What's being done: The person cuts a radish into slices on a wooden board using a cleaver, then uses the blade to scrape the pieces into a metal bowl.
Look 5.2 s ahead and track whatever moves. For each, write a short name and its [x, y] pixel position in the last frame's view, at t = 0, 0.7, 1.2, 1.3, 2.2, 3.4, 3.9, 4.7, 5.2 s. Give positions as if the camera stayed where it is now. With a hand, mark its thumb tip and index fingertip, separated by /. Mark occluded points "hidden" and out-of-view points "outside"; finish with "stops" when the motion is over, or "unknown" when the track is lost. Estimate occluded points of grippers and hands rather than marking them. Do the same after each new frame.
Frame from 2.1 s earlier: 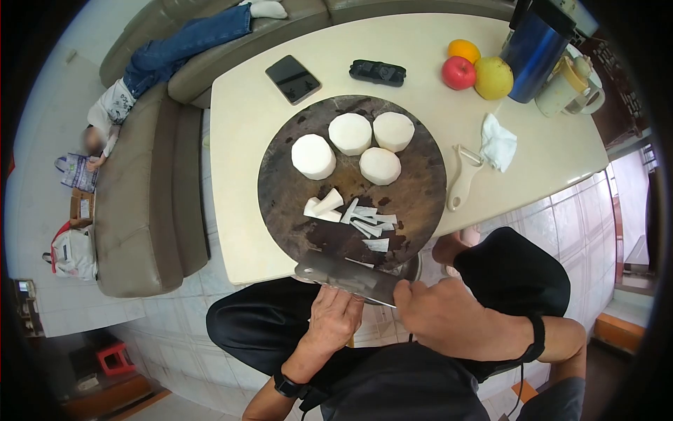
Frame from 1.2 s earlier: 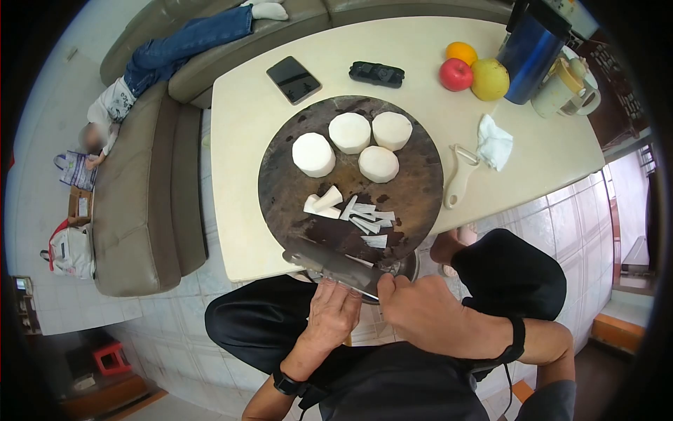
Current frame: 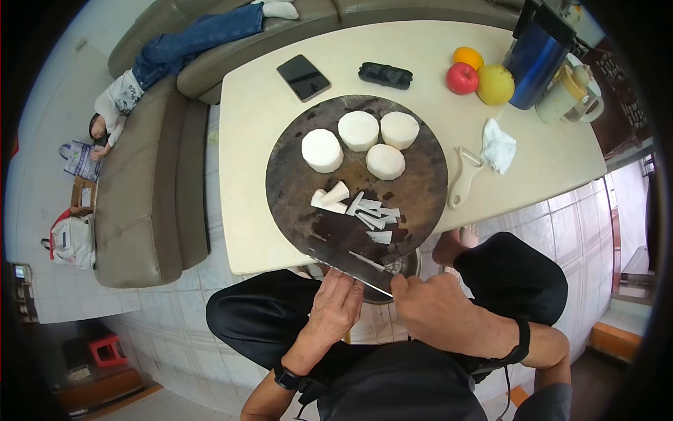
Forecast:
steel cleaver: [355, 269] [353, 267] [357, 269] [355, 268] [351, 270] [396, 229] [399, 224] [430, 202] [431, 202]
thin white radish slice: [365, 261] [367, 263] [366, 264] [367, 265] [366, 264] [373, 274] [381, 279] hidden hidden
left hand: [358, 291]/[361, 279] [357, 291]/[360, 275] [355, 290]/[361, 273] [355, 291]/[360, 274] [355, 292]/[359, 276] [371, 278]/[377, 255] [376, 301]/[383, 289] [381, 270]/[386, 254] [379, 251]/[383, 240]
right hand: [411, 308]/[409, 294] [409, 304]/[407, 290] [414, 307]/[412, 293] [414, 306]/[413, 292] [408, 305]/[407, 293] [427, 282]/[434, 294] [431, 280]/[430, 285] [452, 264]/[447, 270] [453, 264]/[450, 268]

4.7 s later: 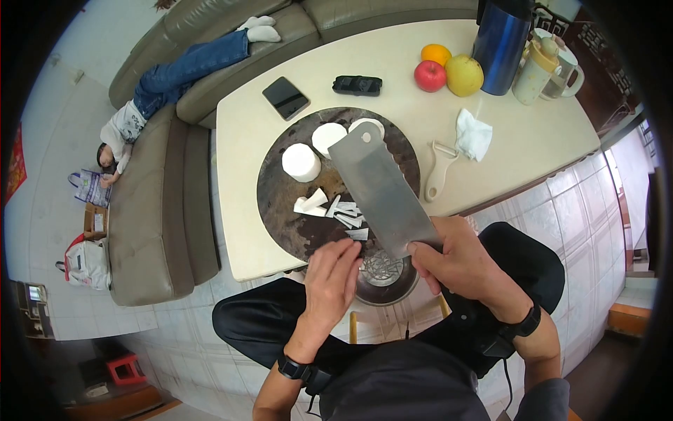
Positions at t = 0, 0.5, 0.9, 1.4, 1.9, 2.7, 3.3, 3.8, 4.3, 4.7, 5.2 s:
steel cleaver: [385, 194] [388, 194] [376, 211] [349, 254] [343, 258] [333, 254] [329, 250] [326, 246] [317, 247] [331, 256] [330, 253]
wide white radish slice: [357, 234] [362, 241] [339, 247] [338, 255] [336, 244] [336, 243] [339, 246] [338, 242] [334, 244] [343, 251] [342, 250]
left hand: [359, 264]/[359, 248] [356, 247]/[358, 236] [328, 253]/[330, 244] [338, 275]/[337, 256] [337, 275]/[334, 268] [334, 277]/[336, 263] stops
right hand: [413, 249]/[411, 256] [416, 249]/[416, 254] [406, 260]/[410, 265] [404, 291]/[403, 280] [405, 292]/[396, 268] [392, 292]/[388, 277] [385, 290]/[384, 278] [377, 287]/[378, 274] [371, 287]/[371, 277] [384, 294]/[384, 283] [379, 291]/[380, 281]

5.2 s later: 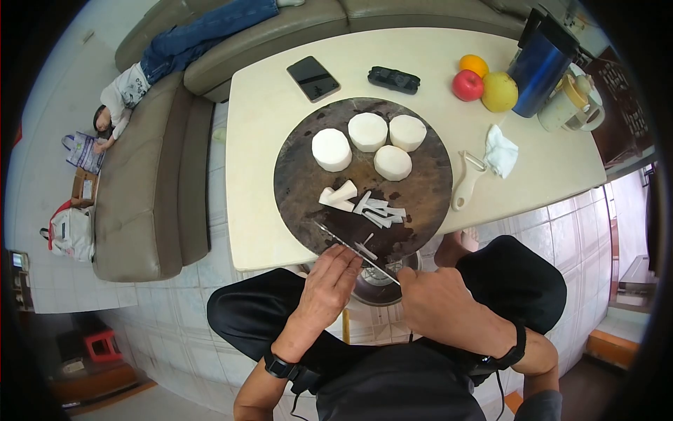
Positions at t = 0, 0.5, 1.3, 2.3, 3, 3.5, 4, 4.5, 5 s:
steel cleaver: [360, 254] [354, 248] [394, 216] [419, 207] [442, 192] [446, 192] [443, 196] [389, 245] [374, 265]
wide white radish slice: [365, 250] [359, 249] [349, 251] [380, 276] hidden hidden hidden hidden hidden
small white radish slice: [394, 219] [394, 219] [394, 219] [394, 219] [394, 219] [396, 223] [400, 233] [361, 245] hidden
left hand: [353, 276]/[357, 260] [356, 274]/[356, 257] [350, 247]/[354, 232] [383, 294]/[387, 287] [389, 258]/[397, 245] [390, 231]/[392, 218] [393, 236]/[398, 231] [346, 264]/[359, 251] [354, 279]/[355, 261]
right hand: [408, 299]/[411, 289] [402, 295]/[405, 285] [428, 272]/[430, 283] [445, 264]/[441, 270] [461, 254]/[454, 255] [467, 252]/[461, 251] [462, 253]/[457, 254] [428, 288]/[435, 282] [431, 305]/[428, 286]

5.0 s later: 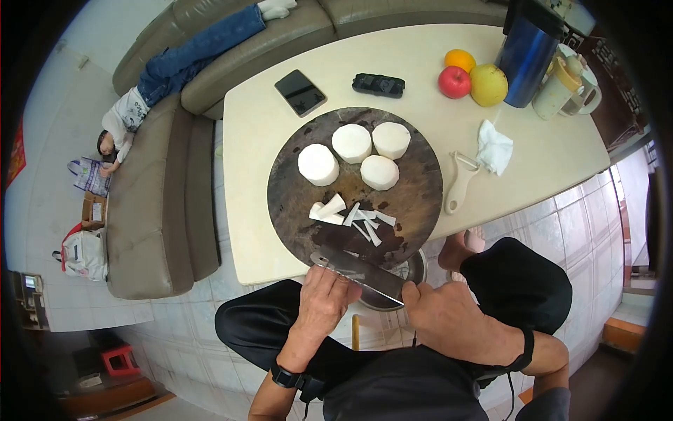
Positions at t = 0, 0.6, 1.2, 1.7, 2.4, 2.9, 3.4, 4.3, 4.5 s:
steel cleaver: [363, 276] [353, 265] [343, 264] [354, 270] [351, 269] [335, 262] [359, 246] [381, 232] [383, 229]
small white radish slice: hidden hidden hidden [357, 259] [357, 262] [352, 260] [342, 257] hidden hidden
left hand: [348, 289]/[348, 272] [348, 286]/[347, 271] [351, 288]/[347, 275] [346, 286]/[347, 271] [346, 286]/[347, 267] [347, 287]/[348, 268] [325, 262]/[327, 247] [354, 283]/[360, 263] [348, 289]/[358, 276]
right hand: [421, 313]/[418, 294] [410, 309]/[410, 297] [402, 308]/[399, 294] [410, 311]/[411, 300] [406, 309]/[407, 298] [386, 303]/[388, 290] [400, 295]/[410, 288] [413, 281]/[419, 293] [416, 277]/[420, 284]

